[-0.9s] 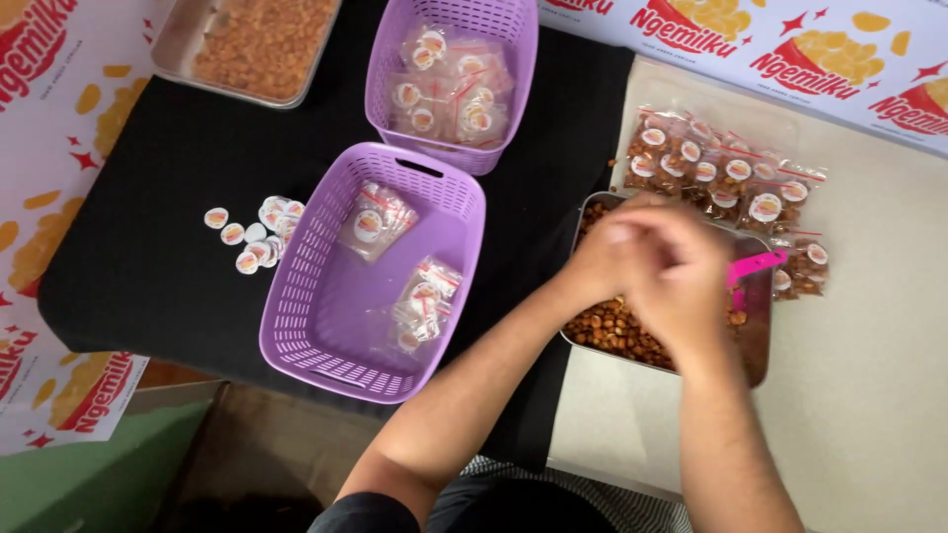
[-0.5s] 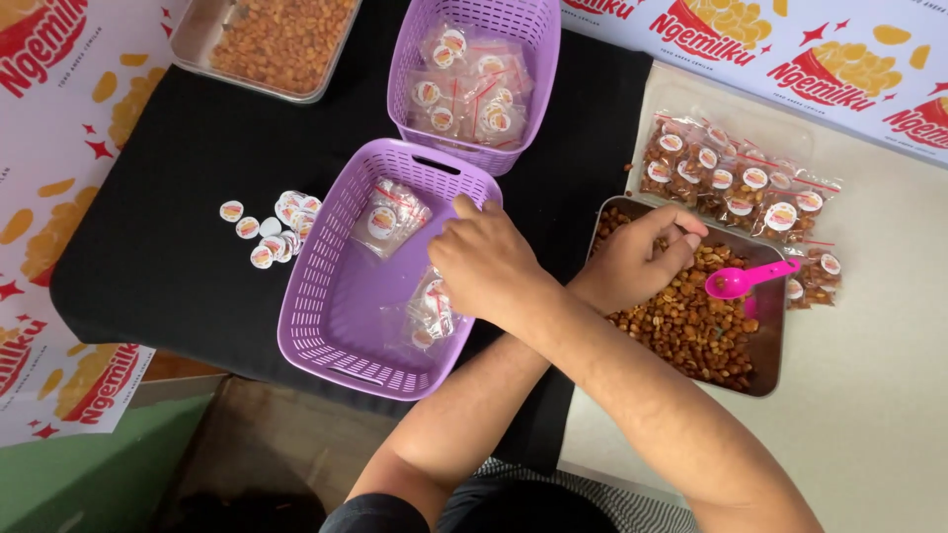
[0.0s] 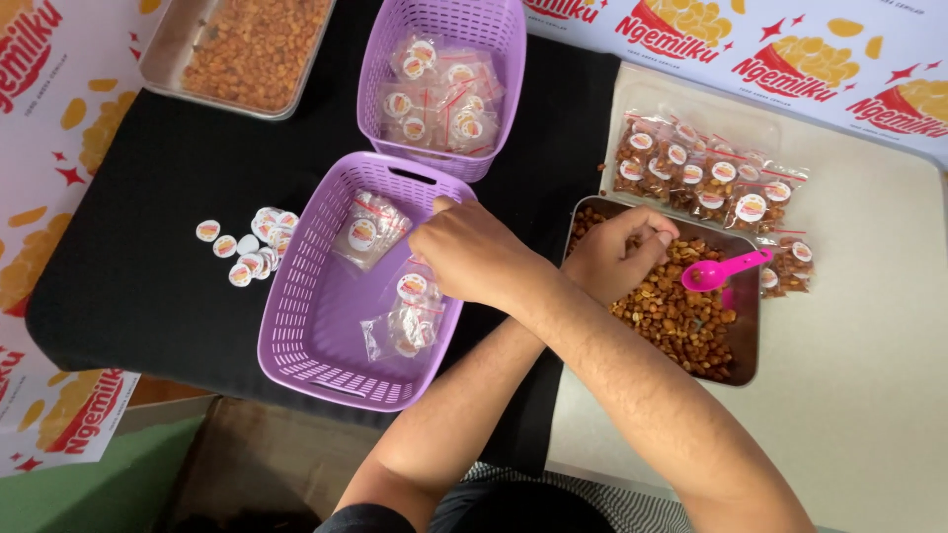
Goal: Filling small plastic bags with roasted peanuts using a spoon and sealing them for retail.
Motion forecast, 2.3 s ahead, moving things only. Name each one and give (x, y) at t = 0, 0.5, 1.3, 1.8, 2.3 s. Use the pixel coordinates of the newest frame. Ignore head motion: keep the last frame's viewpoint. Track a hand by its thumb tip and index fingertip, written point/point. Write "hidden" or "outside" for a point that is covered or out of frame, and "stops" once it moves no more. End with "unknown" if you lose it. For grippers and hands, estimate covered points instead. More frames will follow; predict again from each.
small clear zip bag with round sticker: (413, 284) (540, 257) (538, 249) (520, 248) (535, 255)
pink plastic spoon: (723, 268) (723, 268) (613, 254) (616, 255) (629, 236)
left hand: (665, 237)/(674, 234) (612, 228)/(623, 226) (535, 241)/(541, 233) (520, 233)/(530, 241) (547, 257)/(540, 250)
right hand: (440, 269)/(444, 274) (562, 211)/(562, 219) (649, 224)/(659, 203) (627, 230)/(639, 226) (675, 224)/(644, 221)

